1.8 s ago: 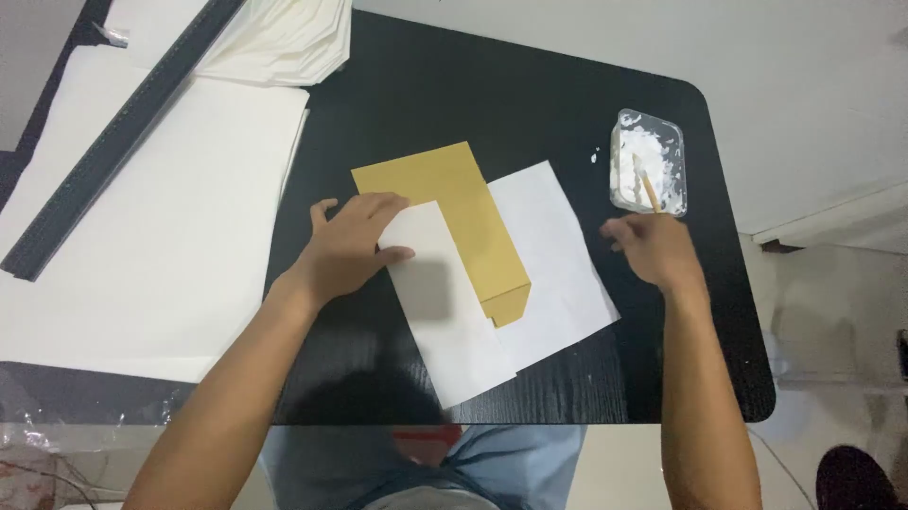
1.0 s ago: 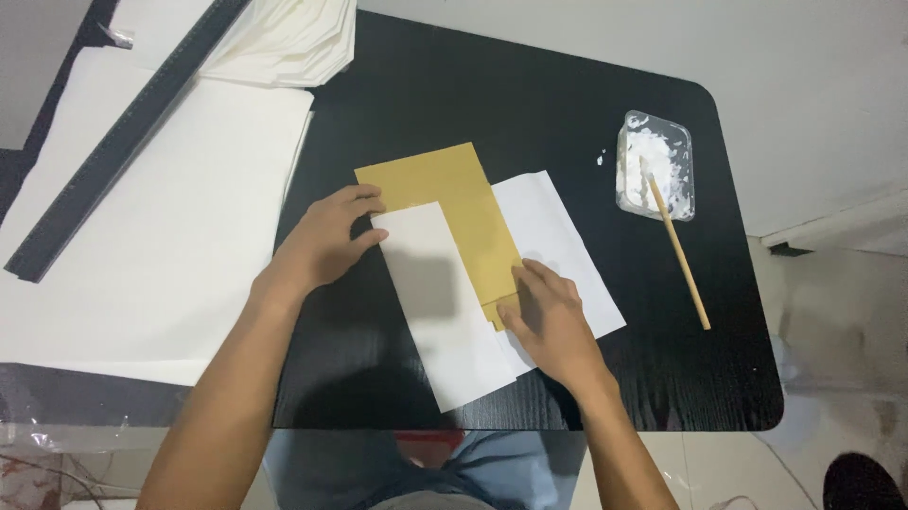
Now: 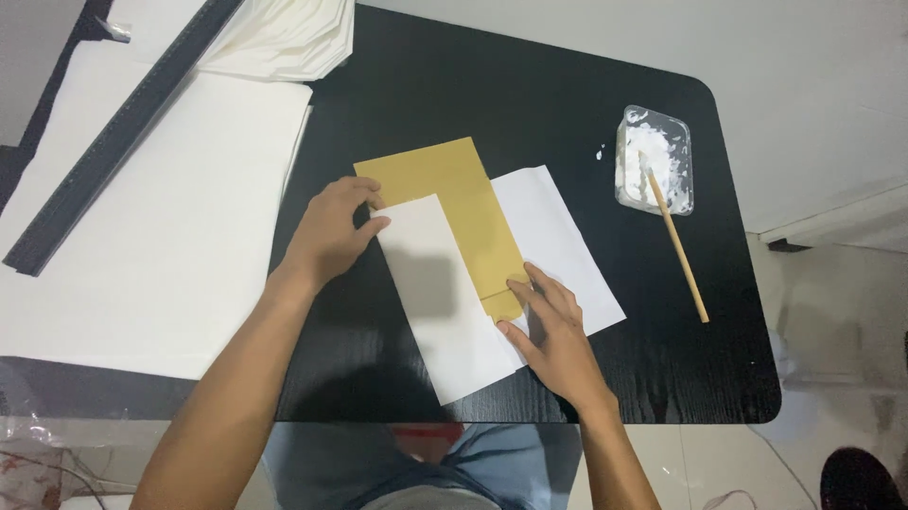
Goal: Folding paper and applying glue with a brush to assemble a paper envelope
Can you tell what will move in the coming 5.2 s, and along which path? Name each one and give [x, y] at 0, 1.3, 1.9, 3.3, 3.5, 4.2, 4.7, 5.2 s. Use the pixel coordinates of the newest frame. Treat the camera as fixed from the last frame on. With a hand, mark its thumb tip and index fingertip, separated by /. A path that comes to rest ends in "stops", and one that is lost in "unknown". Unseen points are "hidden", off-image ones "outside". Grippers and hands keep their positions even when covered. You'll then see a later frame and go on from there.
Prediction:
white paper sheet: [472, 312] [473, 314] [474, 309] [457, 323] [440, 351] [440, 385] [496, 329] [496, 302]
yellow cardboard template: [457, 222] [459, 225] [460, 223] [439, 232] [418, 260] [453, 319] [458, 253] [459, 231]
left hand: [385, 216]/[381, 207] [395, 224]/[387, 204] [383, 288]/[381, 295] [422, 340]/[429, 271] [403, 375]/[407, 303] [397, 412]/[423, 346] [464, 372]/[460, 307] [471, 332]/[469, 278]
right hand: [497, 325]/[508, 282] [496, 331]/[510, 278] [496, 331]/[511, 281] [488, 336]/[494, 298] [558, 348]/[566, 361] [629, 378]/[587, 402] [601, 232]/[598, 232] [567, 242]/[567, 241]

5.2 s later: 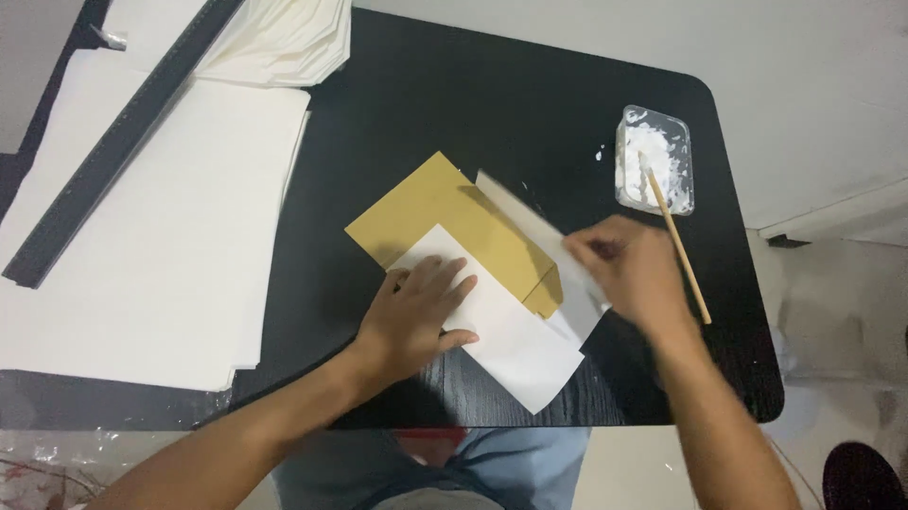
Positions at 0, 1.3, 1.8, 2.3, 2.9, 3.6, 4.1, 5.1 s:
white paper sheet: [499, 305] [485, 320] [464, 337] [466, 338] [465, 336] [463, 346] [473, 386] [477, 382]
yellow cardboard template: [461, 234] [461, 243] [450, 256] [449, 258] [449, 257] [434, 260] [443, 264] [451, 263]
left hand: [476, 336]/[472, 280] [446, 339]/[450, 292] [415, 356]/[432, 296] [381, 286]/[380, 242] [387, 266]/[381, 243] [357, 270]/[358, 263] [347, 294]/[347, 284] [386, 335]/[400, 328]
right hand: [570, 244]/[570, 242] [593, 236]/[592, 239] [538, 306]/[534, 284] [491, 360]/[502, 304] [497, 356]/[501, 310] [494, 357]/[504, 305] [502, 345]/[520, 298] [507, 339]/[517, 298]

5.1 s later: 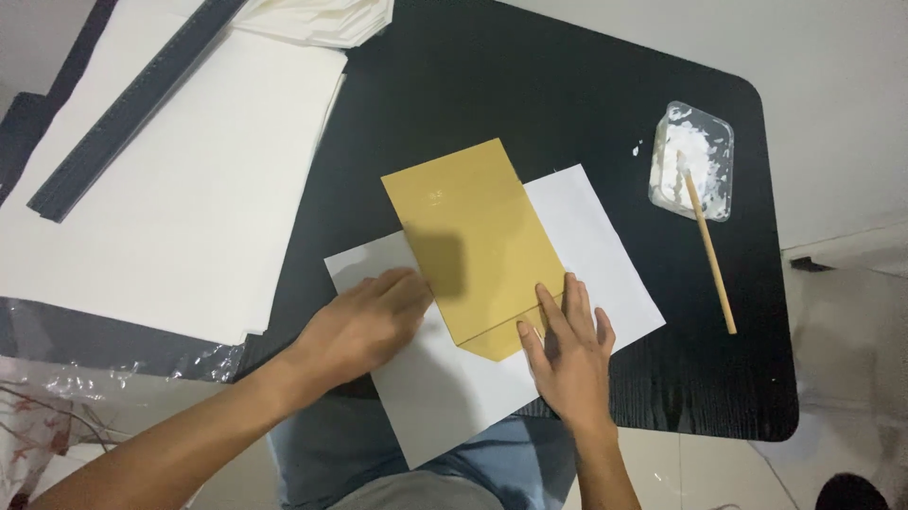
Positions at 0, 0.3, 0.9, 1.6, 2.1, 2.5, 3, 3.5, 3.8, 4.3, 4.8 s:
white paper sheet: [490, 368] [489, 368] [490, 368] [491, 369] [494, 372] [498, 374] [504, 376] [508, 316] [511, 314] [506, 315] [498, 335]
yellow cardboard template: [474, 246] [473, 247] [474, 247] [473, 249] [474, 251] [475, 251] [474, 252] [491, 237] [489, 233] [490, 233] [486, 253]
left hand: [402, 311]/[417, 306] [397, 306]/[430, 279] [402, 308]/[431, 285] [400, 310]/[426, 291] [388, 432]/[428, 351] [394, 381]/[396, 380] [400, 347]/[358, 336] [459, 369]/[467, 312] [470, 353]/[488, 291] [476, 350]/[498, 294] [461, 372]/[484, 315]
right hand: [523, 329]/[537, 289] [524, 328]/[543, 285] [522, 330]/[547, 287] [523, 330]/[547, 288] [524, 331]/[548, 289] [526, 332]/[550, 289] [524, 334]/[547, 292] [521, 345]/[543, 291] [546, 329]/[543, 294] [631, 278]/[654, 241] [604, 266]/[633, 253]

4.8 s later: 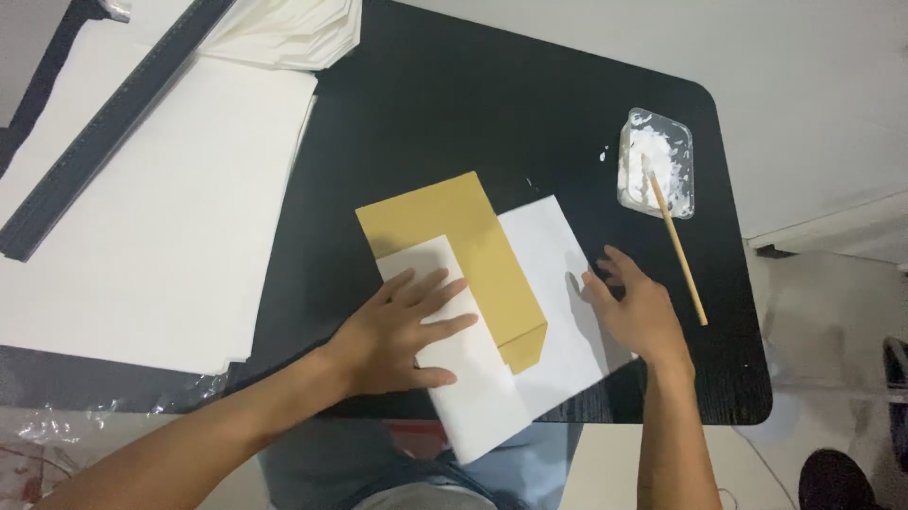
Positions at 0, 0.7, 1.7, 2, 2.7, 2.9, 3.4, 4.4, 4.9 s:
white paper sheet: [485, 343] [463, 409] [508, 315] [510, 307] [501, 285] [499, 282] [497, 278] [497, 286] [473, 285]
yellow cardboard template: [468, 264] [490, 333] [469, 240] [470, 236] [415, 199] [418, 198] [420, 197] [430, 192] [433, 173]
left hand: [451, 383]/[471, 324] [409, 428]/[456, 385] [480, 351]/[491, 302] [488, 346]/[495, 291] [457, 339]/[473, 302] [459, 334]/[474, 297] [462, 329]/[482, 295] [456, 323]/[471, 300] [427, 298]/[433, 286]
right hand: [583, 269]/[609, 254] [670, 417]/[599, 426] [608, 222]/[610, 214] [603, 219]/[606, 214] [528, 276]/[523, 268] [519, 283]/[517, 280] [515, 294]/[512, 288] [522, 269]/[508, 264] [477, 246]/[463, 233]

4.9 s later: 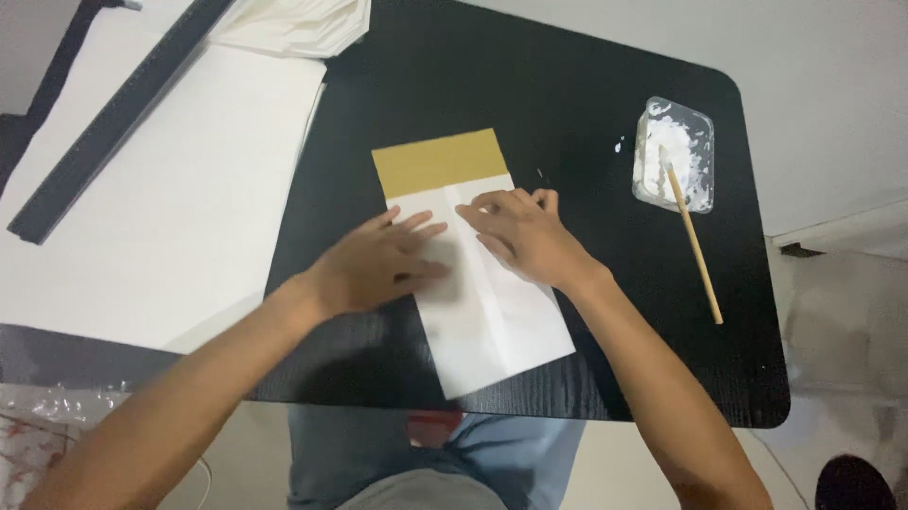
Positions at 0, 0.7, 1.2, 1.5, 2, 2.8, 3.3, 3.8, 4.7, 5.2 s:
white paper sheet: [478, 276] [465, 272] [464, 271] [462, 274] [458, 271] [455, 280] [458, 273] [461, 272] [451, 271] [453, 271]
yellow cardboard template: [440, 162] [446, 154] [447, 157] [446, 159] [419, 156] [431, 160] [422, 159] [406, 158] [429, 160] [432, 156]
left hand: [431, 287]/[438, 276] [442, 252]/[454, 221] [468, 442]/[451, 433] [437, 247]/[438, 238] [438, 251]/[435, 236] [433, 250]/[443, 238] [432, 249]/[436, 235] stops
right hand: [483, 237]/[469, 223] [484, 247]/[475, 228] [486, 250]/[472, 229] [486, 250]/[482, 231] [445, 186]/[446, 192] [452, 248]/[462, 260] [471, 163]/[482, 179] [441, 154]/[446, 162] [465, 235]/[473, 246] [455, 243]/[459, 245]

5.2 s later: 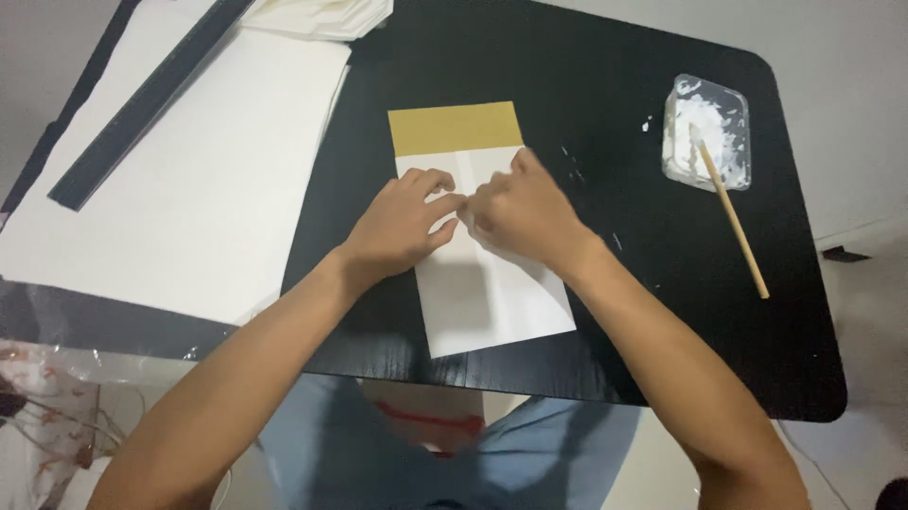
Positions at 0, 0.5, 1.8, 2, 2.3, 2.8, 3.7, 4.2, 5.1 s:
left hand: [454, 220]/[457, 210] [455, 217]/[459, 206] [449, 209]/[454, 199] [449, 210]/[456, 198] [450, 208]/[457, 197] [452, 208]/[457, 198] [452, 210]/[457, 193] [441, 230]/[465, 228] [438, 225]/[461, 230]
right hand: [478, 218]/[482, 220] [491, 237]/[493, 241] [496, 251]/[483, 249] [502, 293]/[492, 290] [519, 356]/[512, 352] [506, 334]/[507, 313] [492, 253]/[482, 244] [498, 238]/[480, 225] [504, 225]/[494, 209]

